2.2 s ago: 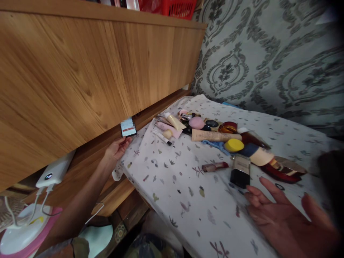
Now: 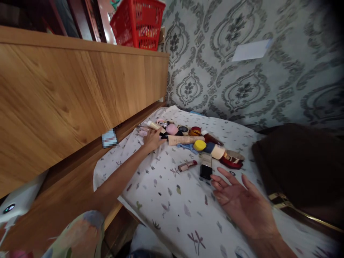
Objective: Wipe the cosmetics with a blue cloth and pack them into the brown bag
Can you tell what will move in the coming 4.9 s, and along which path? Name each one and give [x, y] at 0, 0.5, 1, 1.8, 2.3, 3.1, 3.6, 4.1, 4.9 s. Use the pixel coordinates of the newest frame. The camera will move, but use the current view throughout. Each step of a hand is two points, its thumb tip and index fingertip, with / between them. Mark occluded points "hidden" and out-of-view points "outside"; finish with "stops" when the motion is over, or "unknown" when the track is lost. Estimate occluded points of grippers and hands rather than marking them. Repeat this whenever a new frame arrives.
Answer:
blue cloth: [188, 147] [188, 147] [188, 147] [188, 147] [188, 147] [188, 147] [191, 139] [187, 154] [175, 153]
pink tube with black cap: [144, 130] [153, 132] [160, 133] [155, 132] stops
cream-colored tube: [153, 125] [156, 118] [154, 119] [151, 121] stops
left hand: [164, 139]/[161, 128] [166, 131]/[162, 122] [163, 123]/[157, 119] [210, 155]/[221, 149] [218, 142]/[220, 138] [186, 146]/[192, 143] [186, 131]/[187, 130] [194, 171]/[197, 170] [176, 145]/[177, 145]
right hand: [234, 173]/[219, 168] [237, 172]/[221, 168] [241, 171]/[224, 168] [243, 172]/[228, 169] [250, 173]/[233, 169] [246, 174]/[232, 170] [228, 162]/[228, 162] [222, 155]/[231, 154] [223, 158]/[238, 154]

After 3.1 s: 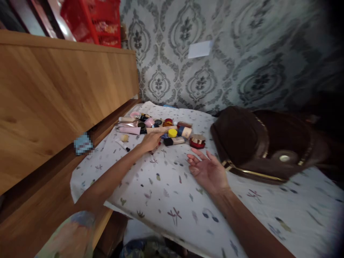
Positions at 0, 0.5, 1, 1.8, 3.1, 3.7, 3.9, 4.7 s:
blue cloth: [163, 135] [162, 131] [159, 144] [154, 145] [155, 149] [168, 148] [165, 145] [190, 158]
red perfume bottle with gold collar: [197, 142] [197, 142] [197, 141] [198, 140] hidden [195, 149] [182, 154] [183, 159]
left hand: [161, 138]/[166, 134] [159, 124]/[160, 124] [170, 159]/[172, 157] [152, 138]/[154, 139] [150, 144]/[156, 144] [166, 149]/[166, 143] [161, 146]/[163, 141] [184, 157]/[185, 146]
right hand: [205, 151]/[195, 150] [192, 145]/[193, 145] [190, 140]/[196, 138] [191, 142]/[201, 137] unknown

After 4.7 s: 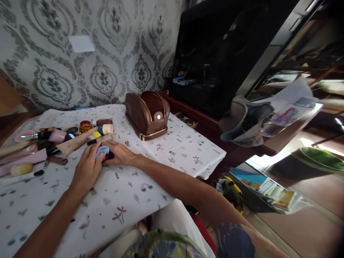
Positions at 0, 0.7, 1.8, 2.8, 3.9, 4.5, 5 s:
blue cloth: [103, 151] [95, 153] [95, 157] [93, 154] [87, 157] [88, 158] [86, 154]
red perfume bottle with gold collar: [109, 154] hidden [106, 156] [105, 152] [104, 148] stops
left hand: [101, 153]/[102, 142] [94, 151]/[93, 147] [94, 151]/[92, 146] [102, 156]/[97, 142] [95, 153]/[94, 140] [91, 152]/[96, 141] [90, 153]/[98, 148]

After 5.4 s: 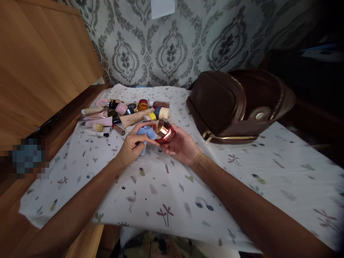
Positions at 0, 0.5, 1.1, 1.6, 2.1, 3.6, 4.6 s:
blue cloth: [146, 134] [143, 135] [148, 135] [142, 141] [148, 134] [144, 136] [146, 137]
red perfume bottle with gold collar: [164, 132] [159, 138] [163, 130] [157, 143] [157, 144] [161, 133] [162, 138]
left hand: [144, 141]/[157, 146] [143, 135]/[144, 126] [148, 135]/[151, 129] [145, 134]/[150, 131] [145, 138]/[156, 136] [144, 135]/[147, 124] [146, 137]/[150, 130]
right hand: [168, 123]/[158, 132] [161, 130]/[153, 134] [166, 125]/[160, 125] [155, 137]/[151, 137] [155, 135]/[153, 135] [164, 126]/[165, 128] [152, 147]/[158, 132]

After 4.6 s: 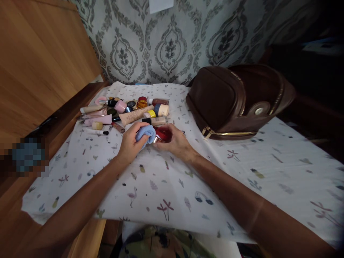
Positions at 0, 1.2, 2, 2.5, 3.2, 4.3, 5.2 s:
red perfume bottle with gold collar: [162, 135] [160, 134] [160, 134] [162, 133] [158, 136] [161, 134] [156, 138]

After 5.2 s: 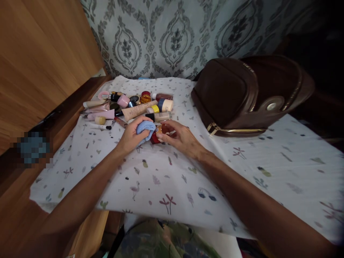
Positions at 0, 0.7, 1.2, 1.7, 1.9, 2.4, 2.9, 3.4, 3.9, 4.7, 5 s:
blue cloth: [146, 130] [145, 130] [145, 130] [145, 132] [145, 131] [145, 133] [144, 132] [143, 134] [145, 134] [142, 137] [142, 137]
red perfume bottle with gold collar: [160, 133] [160, 134] [158, 135] [161, 136] [160, 138] [160, 138] [159, 138] [162, 137] [161, 136] [158, 140] [158, 139]
right hand: [157, 134]/[157, 126] [160, 141]/[154, 124] [157, 144]/[156, 122] [155, 141]/[158, 131] [157, 146]/[154, 129] [156, 143]/[159, 132] [158, 146]/[153, 132] [158, 145]/[158, 134] [159, 146]/[154, 127] [159, 149]/[151, 132] [160, 149]/[152, 131]

